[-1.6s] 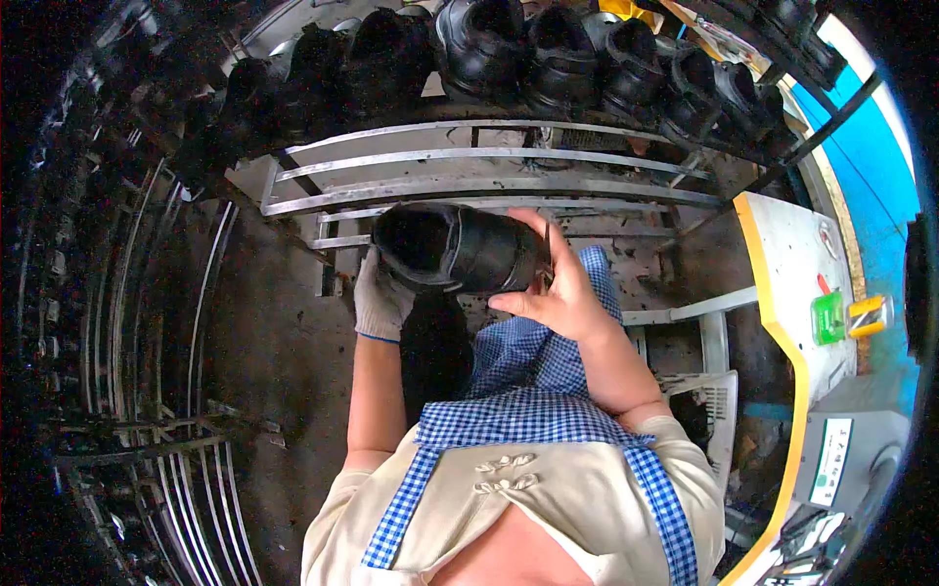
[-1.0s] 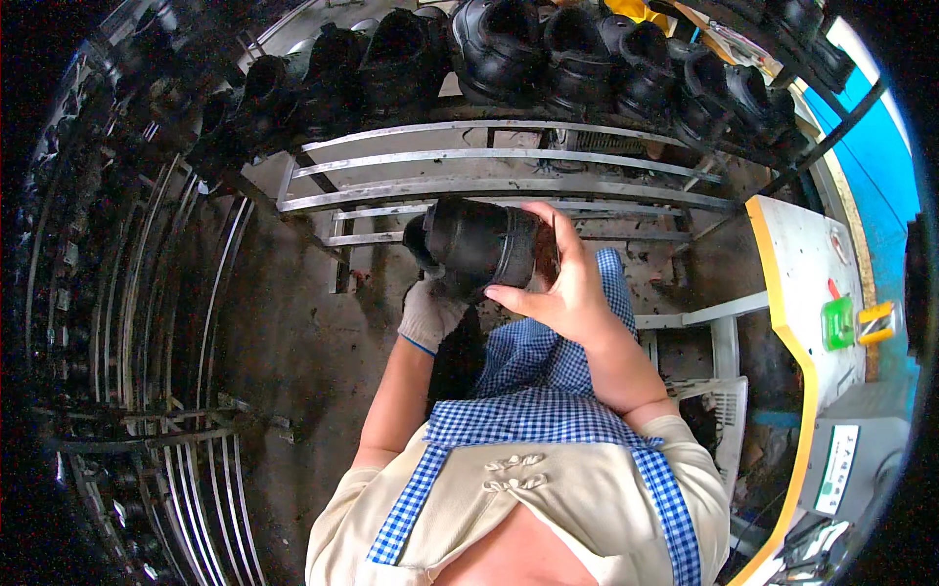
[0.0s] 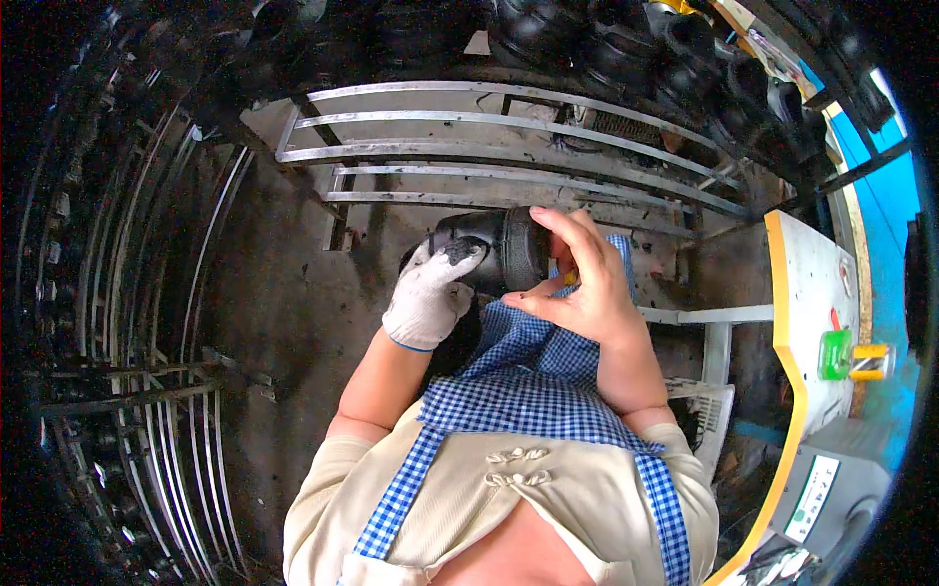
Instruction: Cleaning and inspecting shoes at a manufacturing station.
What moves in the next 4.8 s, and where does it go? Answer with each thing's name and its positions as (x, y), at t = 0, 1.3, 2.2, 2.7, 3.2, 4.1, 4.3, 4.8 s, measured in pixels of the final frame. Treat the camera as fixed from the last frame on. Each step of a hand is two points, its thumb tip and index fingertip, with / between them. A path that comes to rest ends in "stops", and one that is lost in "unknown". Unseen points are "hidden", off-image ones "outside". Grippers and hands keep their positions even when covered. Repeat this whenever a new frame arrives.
black leather shoe: (487, 252) (460, 212) (427, 92) hidden hidden hidden hidden hidden
small yellow-handled knife: (566, 272) (578, 251) hidden hidden hidden hidden hidden (893, 158)
left hand: (469, 254)/(484, 226) (522, 303)/(528, 259) (472, 306)/(444, 252) unknown
right hand: (513, 302)/(534, 212) (538, 291)/(550, 219) (476, 293)/(503, 175) (574, 247)/(587, 218) (574, 256)/(583, 246) (725, 228)/(696, 225) (846, 179)/(841, 174) (870, 128)/(884, 158)

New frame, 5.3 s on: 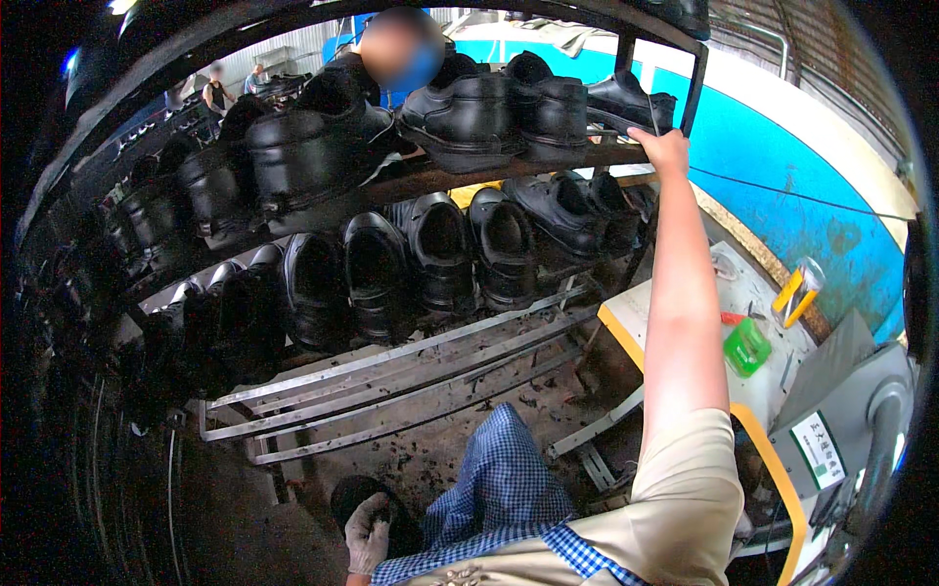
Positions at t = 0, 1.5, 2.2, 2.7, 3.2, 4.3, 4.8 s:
black leather shoe: (631, 103) (368, 493) (362, 485) (332, 466) (359, 473) (373, 519) (385, 539)
small yellow-handled knife: (654, 120) (425, 480) hidden hidden hidden hidden (409, 529)
left hand: (381, 520)/(378, 500) (389, 506)/(390, 476) (393, 499)/(385, 476) (349, 493)/(332, 472) (425, 537)/(421, 507) (374, 515)/(355, 469) (412, 528)/(400, 478)
right hand: (629, 134)/(672, 136) (417, 485)/(395, 471) (401, 469)/(401, 464) (431, 475)/(423, 463) (433, 485)/(418, 448) (412, 494)/(382, 487) (425, 506)/(426, 497)

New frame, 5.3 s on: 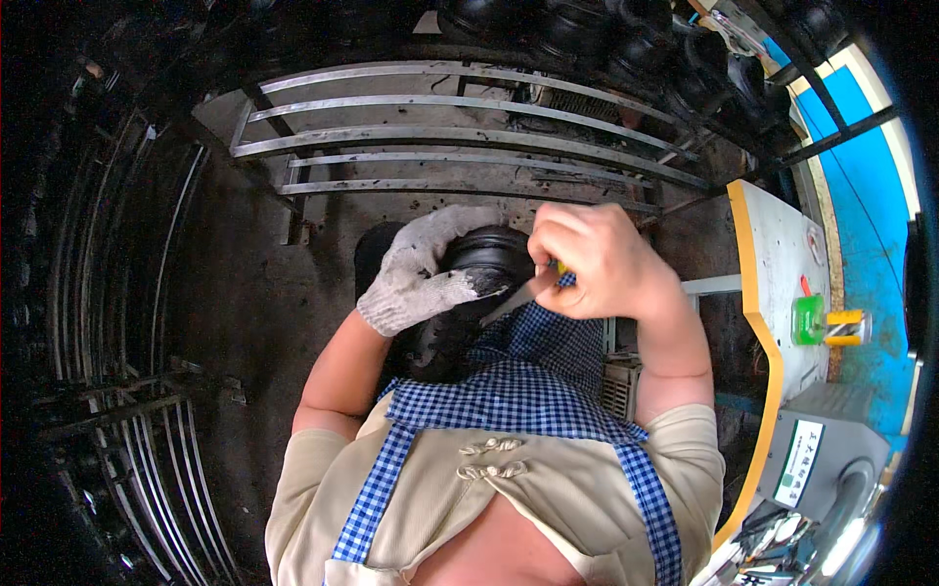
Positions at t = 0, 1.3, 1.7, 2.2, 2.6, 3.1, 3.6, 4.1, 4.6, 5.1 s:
black leather shoe: (469, 290) (489, 199) (514, 216) (430, 203) (439, 221) (416, 227) (419, 237) stops
small yellow-handled knife: (528, 292) (610, 228) (599, 230) (583, 232) (568, 235) (473, 263) (462, 267) (486, 265) (502, 262) (476, 263)
left hand: (493, 284)/(489, 221) (352, 184)/(356, 165) (454, 250)/(434, 189) (397, 223)/(399, 209) (394, 285)/(428, 233) (437, 282)/(448, 259) (446, 289)/(460, 277) (450, 301)/(479, 264) (442, 312)/(467, 277) (450, 300)/(459, 279)
right hand: (545, 272)/(556, 259) (592, 237)/(575, 235) (542, 259)/(578, 193) (517, 282)/(536, 215) (535, 255)/(549, 212) (489, 245)/(484, 222) (497, 248)/(490, 230) (493, 244)/(497, 231) (497, 246)/(499, 222) (496, 237)/(490, 222)

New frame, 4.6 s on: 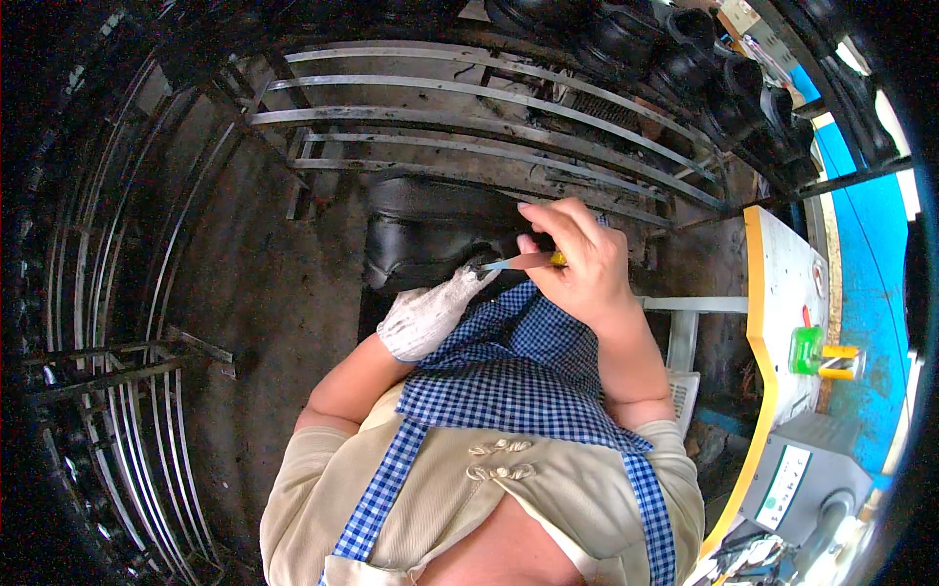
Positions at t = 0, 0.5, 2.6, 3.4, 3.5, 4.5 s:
black leather shoe: (445, 227) (442, 231) (495, 249) (876, 207) (877, 203) hidden
small yellow-handled knife: (528, 261) (501, 259) hidden (864, 295) (868, 296) hidden
left hand: (456, 305)/(485, 272) (465, 293)/(475, 273) (449, 268)/(447, 244) (447, 268)/(454, 257) stops
right hand: (524, 244)/(530, 220) (523, 235)/(520, 219) (559, 282)/(568, 228) (871, 264)/(869, 263) (872, 259)/(870, 257) (851, 115)/(866, 144)

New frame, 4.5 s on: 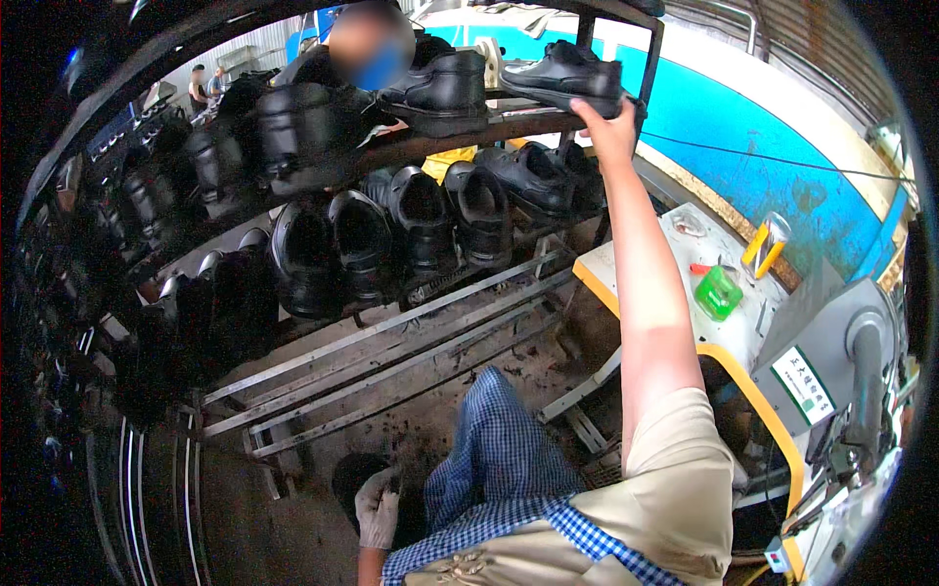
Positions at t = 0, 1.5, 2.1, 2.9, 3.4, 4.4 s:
black leather shoe: (563, 79) (381, 447) (392, 449) (396, 443) (387, 462) (379, 483)
small yellow-handled knife: hidden (428, 454) (469, 410) (468, 409) (461, 420) hidden
left hand: (393, 490)/(393, 476) (407, 463)/(400, 439) (424, 481)/(414, 454) (325, 492)/(308, 471) (276, 459)/(295, 436) (361, 475)/(337, 434)
right hand: (573, 102)/(611, 98) (411, 432)/(406, 426) (449, 440)/(437, 417) (467, 446)/(447, 427) (460, 454)/(437, 432) (439, 428)/(427, 416)

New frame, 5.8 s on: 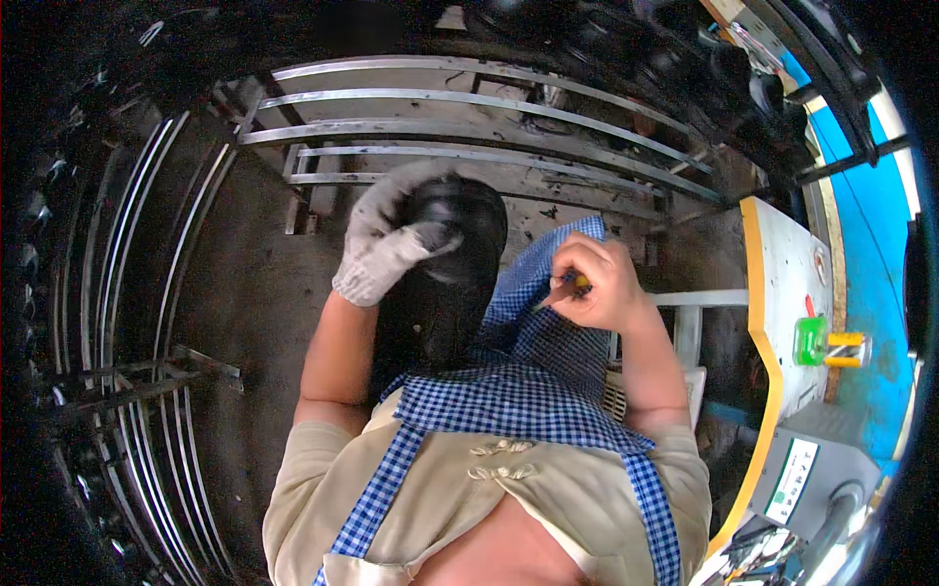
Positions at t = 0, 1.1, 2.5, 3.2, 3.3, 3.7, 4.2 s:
black leather shoe: (458, 264) (507, 214) (862, 117) (872, 120) (872, 120) (872, 120) hidden
black leather shoe: hidden hidden (808, 32) (809, 33) (808, 31) (872, 240) (529, 233)
small yellow-handled knife: (565, 290) hidden (880, 190) (844, 105) (843, 92) (857, 424) (601, 233)
left hand: (457, 234)/(442, 171) (383, 181)/(387, 156) (437, 293)/(442, 266) (450, 286)/(460, 263) (458, 288)/(467, 264) (442, 289)/(452, 267) (511, 240)/(516, 215)
right hand: (553, 289)/(567, 277) (575, 291)/(585, 241) (878, 166)/(867, 156) (808, 65)/(845, 106) (806, 58)/(848, 104) (861, 346)/(888, 342) (543, 268)/(581, 191)

